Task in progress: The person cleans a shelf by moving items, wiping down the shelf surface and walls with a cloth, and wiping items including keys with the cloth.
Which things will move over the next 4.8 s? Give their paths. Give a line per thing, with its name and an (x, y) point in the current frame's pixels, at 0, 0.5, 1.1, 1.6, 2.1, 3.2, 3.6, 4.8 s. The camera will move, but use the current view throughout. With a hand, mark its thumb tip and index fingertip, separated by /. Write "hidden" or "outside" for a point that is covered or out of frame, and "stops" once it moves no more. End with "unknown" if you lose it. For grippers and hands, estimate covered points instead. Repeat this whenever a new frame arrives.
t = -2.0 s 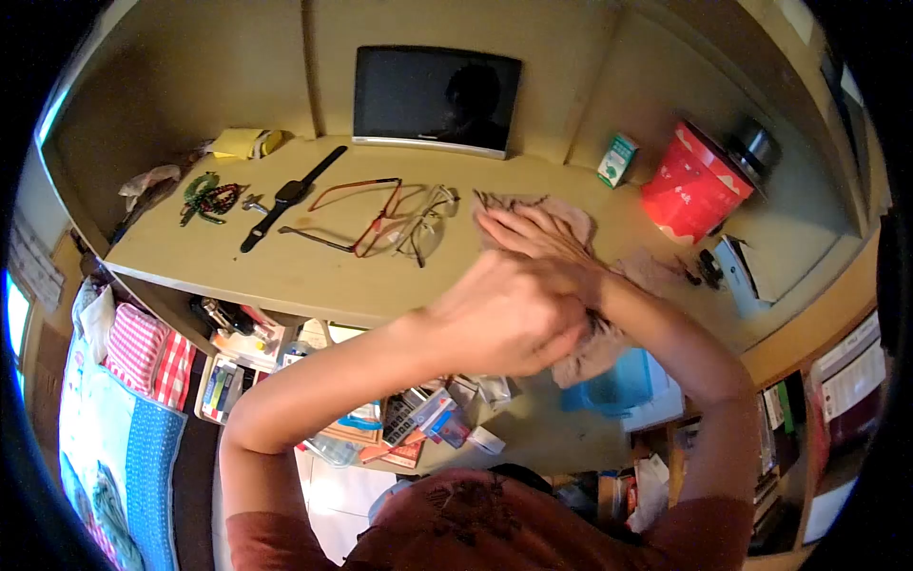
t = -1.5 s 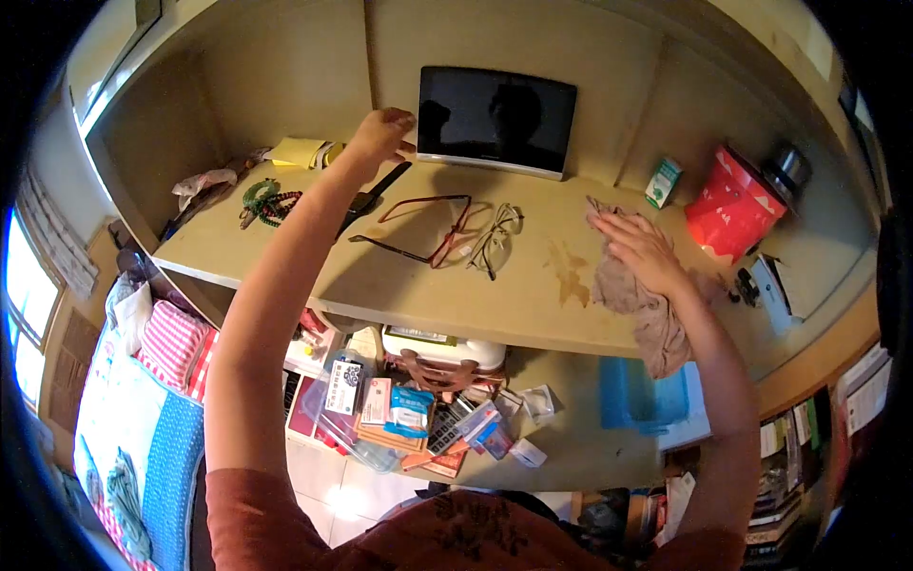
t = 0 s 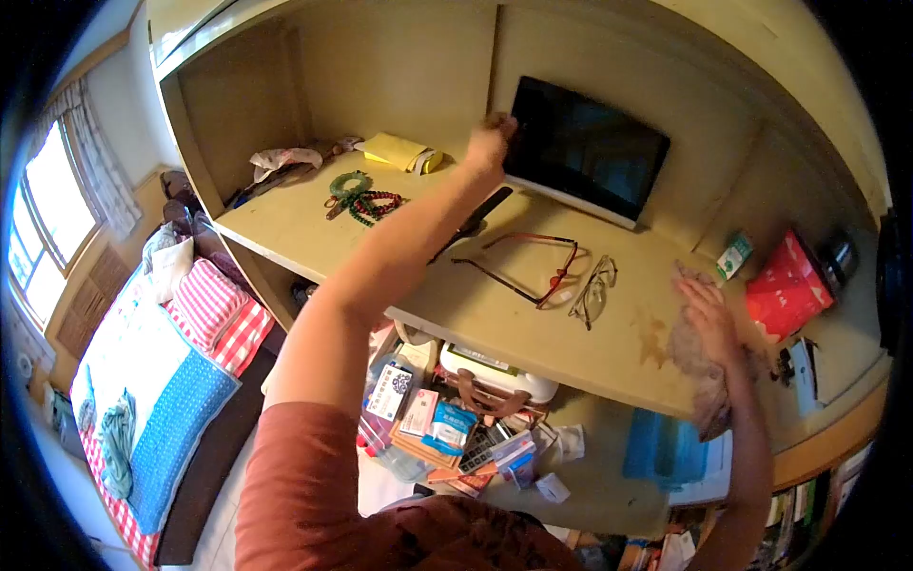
black tablet with silver edge: (583, 151) (439, 132) (414, 125) stops
pinkish-brown cleaning cloth: (698, 347) (696, 350) (697, 347) (688, 326) (677, 297) (616, 271) (675, 294) (620, 263)
left hand: (513, 123)/(517, 118) (358, 118)/(367, 120) (342, 115)/(348, 116) (336, 119)/(341, 121) (348, 121)/(353, 124) (345, 108)/(328, 97) (494, 216)/(502, 193) (507, 216)/(500, 225)
right hand: (691, 313)/(681, 284) (692, 311)/(682, 283) (691, 310)/(683, 283) (679, 278)/(675, 254) (665, 253)/(659, 229) (589, 212)/(577, 197) (675, 250)/(662, 230) (552, 200)/(540, 184)

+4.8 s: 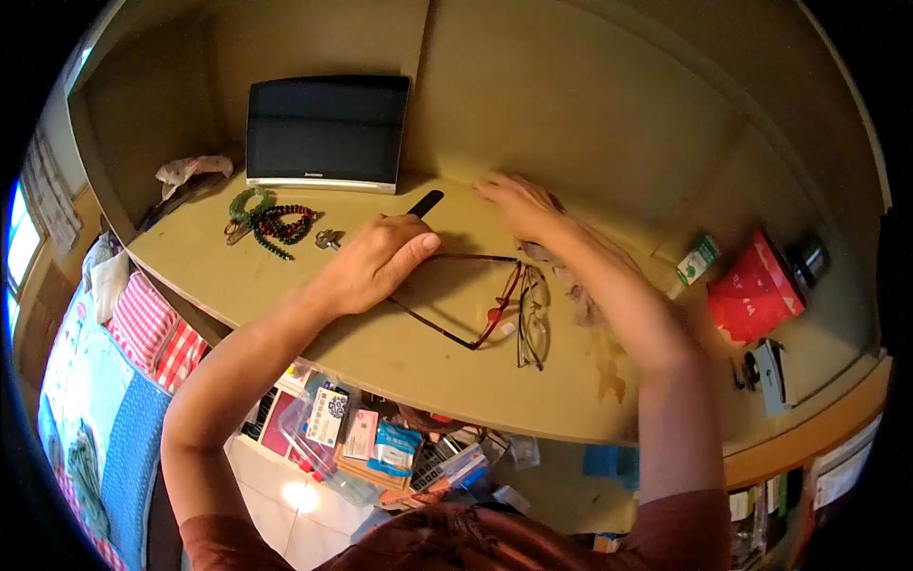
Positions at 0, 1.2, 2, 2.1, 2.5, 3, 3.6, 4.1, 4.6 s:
pinkish-brown cleaning cloth: (571, 274) (597, 282) (593, 283) (595, 284) (592, 280) (594, 281) (649, 308) (665, 335) (651, 314)
left hand: (432, 240)/(425, 247) (466, 198)/(487, 186) (483, 206)/(488, 204) (482, 203)/(490, 197) (304, 154)/(303, 164) (205, 532)/(194, 524) (435, 483)/(472, 463) (570, 419)/(614, 397) (569, 417)/(599, 399)
right hand: (491, 203)/(477, 185) (573, 225)/(552, 211) (571, 222)/(551, 212) (574, 223)/(554, 213) (574, 222)/(554, 212) (573, 225)/(552, 212) (677, 259)/(660, 238) (642, 337)/(638, 320) (647, 234)/(644, 218)

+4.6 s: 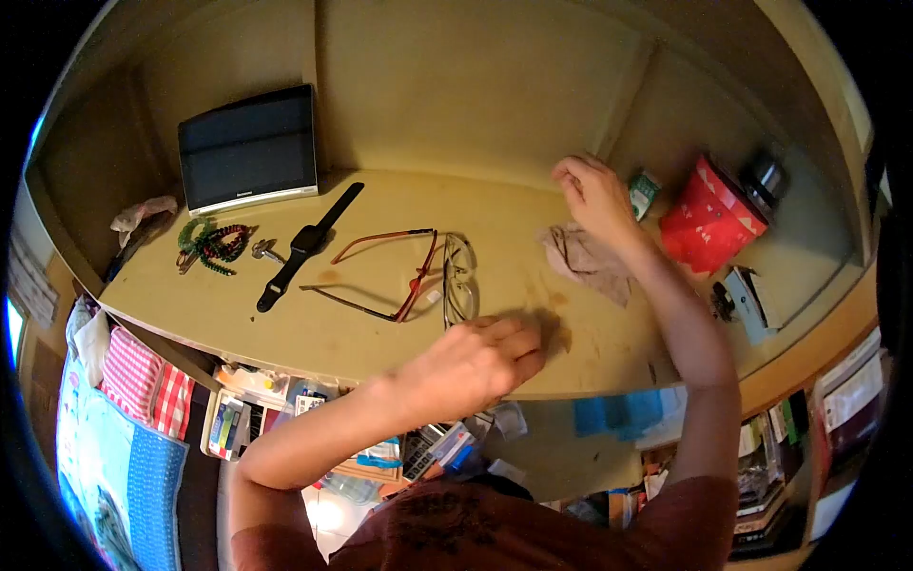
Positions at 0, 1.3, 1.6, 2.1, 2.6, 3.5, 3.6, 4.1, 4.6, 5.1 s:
pinkish-brown cleaning cloth: (589, 258) (569, 236) (574, 235) (578, 239) (563, 238) (567, 237) (572, 236) (588, 247) (497, 216) (546, 211)
right hand: (567, 179)/(562, 164) (539, 193)/(534, 187) (543, 191)/(535, 186) (543, 194)/(537, 189) (536, 192)/(527, 186) (547, 192)/(539, 185) (545, 194)/(539, 186) (569, 222)/(567, 206) (409, 184)/(402, 171) (490, 192)/(479, 176)

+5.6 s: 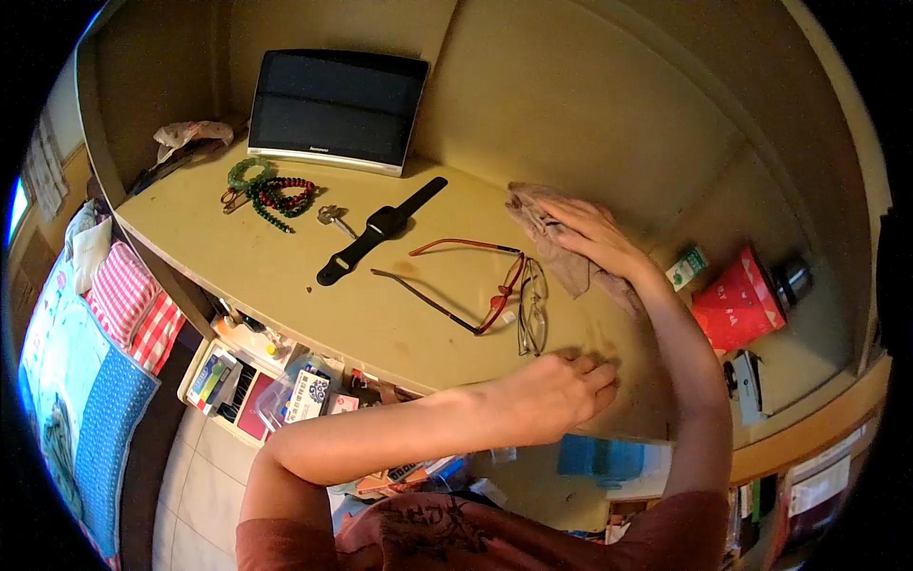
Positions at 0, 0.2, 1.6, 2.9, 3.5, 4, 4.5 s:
pinkish-brown cleaning cloth: (568, 248) (548, 230) (503, 127) (503, 194) (491, 201) (499, 201) (612, 270)
left hand: (573, 409)/(602, 387) (574, 409)/(603, 386) (482, 232)/(455, 219) (486, 256)/(447, 245) (481, 254)/(440, 241) (477, 245)/(442, 244) (471, 246)/(440, 248)
right hand: (561, 241)/(545, 212) (558, 248)/(545, 216) (488, 145)/(474, 122) (450, 172)/(431, 160) (456, 171)/(434, 157) (463, 177)/(440, 159) (617, 283)/(591, 262)

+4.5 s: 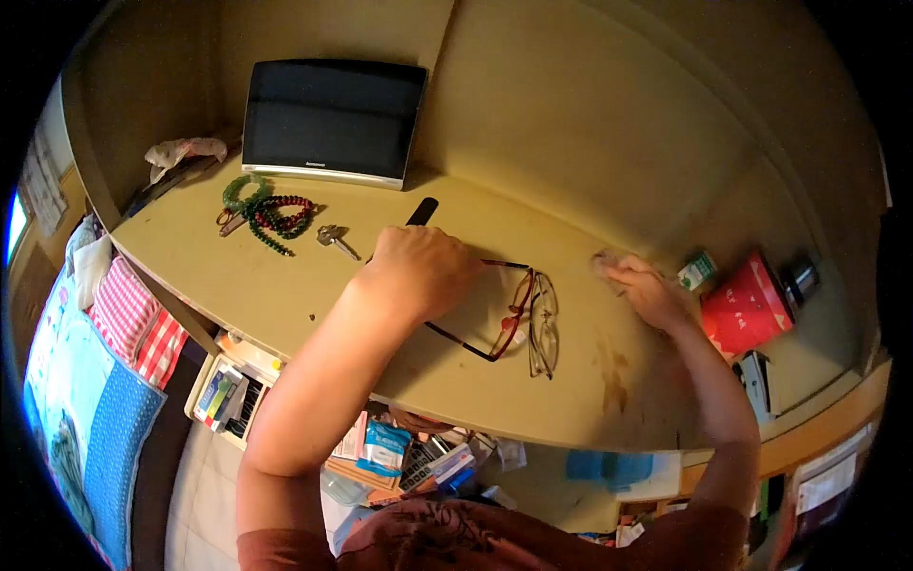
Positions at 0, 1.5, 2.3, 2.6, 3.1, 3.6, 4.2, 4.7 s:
pinkish-brown cleaning cloth: (621, 278) (652, 327) (566, 182) (601, 94) (559, 91) (601, 95) (626, 173) (607, 255)
left hand: (478, 265)/(445, 267) (481, 267)/(447, 262) (491, 271)/(450, 264) (493, 270)/(441, 271) (495, 275)/(446, 268) (480, 276)/(449, 263) (489, 274)/(441, 266) (489, 270)/(441, 266)
right hand: (627, 291)/(600, 271) (636, 287)/(628, 270) (546, 199)/(530, 178) (561, 57)/(577, 19) (520, 72)/(495, 33) (545, 82)/(529, 43) (556, 162)/(552, 124) (590, 262)/(567, 239)

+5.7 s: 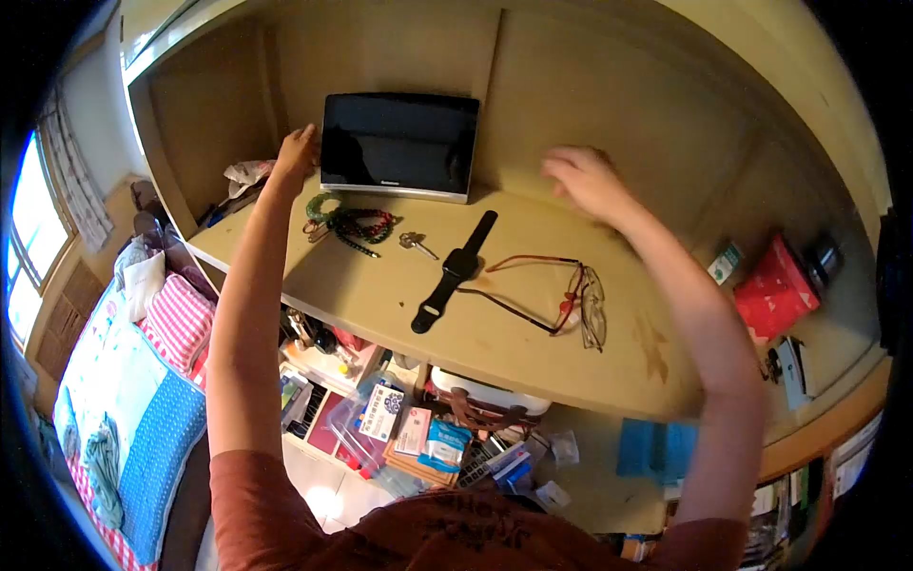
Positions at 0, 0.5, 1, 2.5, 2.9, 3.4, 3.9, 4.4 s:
black tablet with silver edge: (398, 146) (399, 144) (558, 132) (605, 184) (605, 181) (617, 189) stops
pinkish-brown cleaning cloth: (686, 294) (715, 329) (715, 329) (715, 329) (715, 329) (715, 329) (729, 360) (737, 362)
left hand: (313, 125)/(320, 139) (321, 130)/(326, 133) (463, 103)/(473, 101) (530, 210)/(531, 196) (526, 209)/(537, 189) (549, 271)/(575, 246) (444, 293)/(456, 267) (496, 345)/(517, 318)
right hand: (545, 162)/(541, 156) (472, 133)/(470, 143) (644, 146)/(640, 155) (657, 246)/(655, 240) (656, 249)/(654, 240) (754, 310)/(760, 292) (706, 370)/(706, 355) (723, 369)/(725, 351)

